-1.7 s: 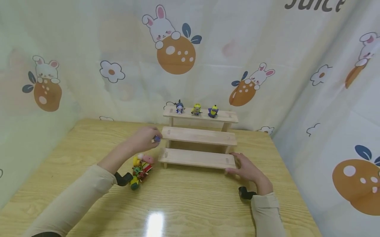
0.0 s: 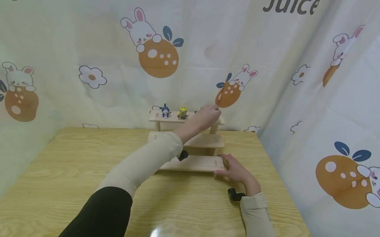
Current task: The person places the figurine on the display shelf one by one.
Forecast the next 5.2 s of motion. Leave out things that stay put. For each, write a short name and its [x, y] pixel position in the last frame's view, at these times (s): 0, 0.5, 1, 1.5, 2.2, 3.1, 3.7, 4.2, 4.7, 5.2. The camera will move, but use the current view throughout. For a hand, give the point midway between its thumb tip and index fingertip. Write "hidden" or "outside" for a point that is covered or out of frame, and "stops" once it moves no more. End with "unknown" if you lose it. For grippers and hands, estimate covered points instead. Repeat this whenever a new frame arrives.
pink pig figurine: [133, 165] [133, 165] [133, 165] [133, 165] [133, 165] [133, 165] [132, 164] [135, 156] [136, 161] [139, 159]
left hand: [224, 116] [223, 114] [224, 115] [223, 115] [158, 127] [145, 157] [143, 161] [146, 154] [148, 156] [149, 159]

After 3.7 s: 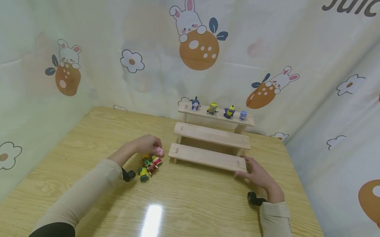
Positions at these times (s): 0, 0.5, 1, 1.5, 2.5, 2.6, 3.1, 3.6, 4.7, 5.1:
pink pig figurine: [159, 151] [161, 144] [162, 149] [165, 148] [163, 134] [163, 129] [181, 127] [185, 128] stops
left hand: [169, 151] [171, 144] [173, 147] [174, 149] [174, 135] [176, 130] [191, 128] [194, 129] [182, 127] [161, 138]

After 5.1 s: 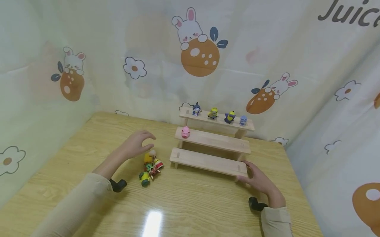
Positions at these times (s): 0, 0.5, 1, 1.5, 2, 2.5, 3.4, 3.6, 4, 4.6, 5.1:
yellow duck figurine: [148, 159] [148, 159] [147, 158] [141, 160] [139, 159] [141, 160] [146, 149] [154, 142] [184, 136] [202, 134] [203, 135]
left hand: [163, 142] [157, 154] [151, 156] [147, 157] [151, 160] [151, 159] [156, 149] [165, 144] [192, 138] [210, 134] [210, 135]

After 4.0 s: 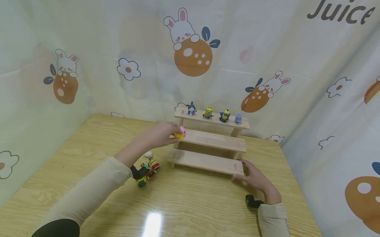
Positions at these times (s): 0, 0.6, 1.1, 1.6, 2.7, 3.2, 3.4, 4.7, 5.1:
yellow duck figurine: [179, 136] [198, 133] [198, 135] [199, 135] [195, 135] stops
green and yellow minion figurine: [141, 182] [141, 182] [141, 182] [141, 182] [141, 182] [141, 182] [140, 180] [141, 168] [156, 163]
left hand: [187, 138] [206, 134] [205, 135] [206, 134] [158, 148] [150, 173] [150, 177] [153, 165] [168, 161]

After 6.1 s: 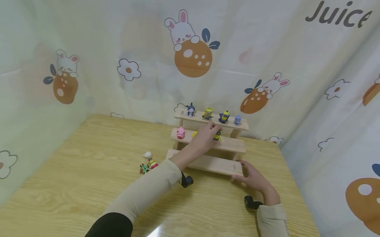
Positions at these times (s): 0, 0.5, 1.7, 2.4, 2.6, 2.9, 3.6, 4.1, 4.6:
left hand: [225, 135] [224, 137] [224, 133] [224, 133] [224, 134] [224, 135] [226, 138] [226, 138] [217, 132]

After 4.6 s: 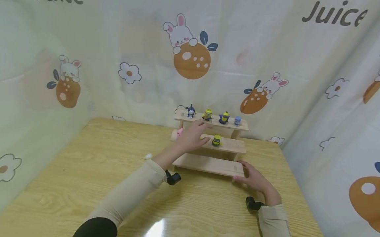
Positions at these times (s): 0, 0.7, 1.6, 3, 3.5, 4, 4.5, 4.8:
red-brown and green figurine: [145, 170] [145, 170] [147, 173] [164, 159] [202, 144] [231, 133] [238, 135] [238, 133]
left hand: [217, 132] [165, 145] [158, 172] [175, 161] [210, 147] [240, 135] [245, 135] [245, 134]

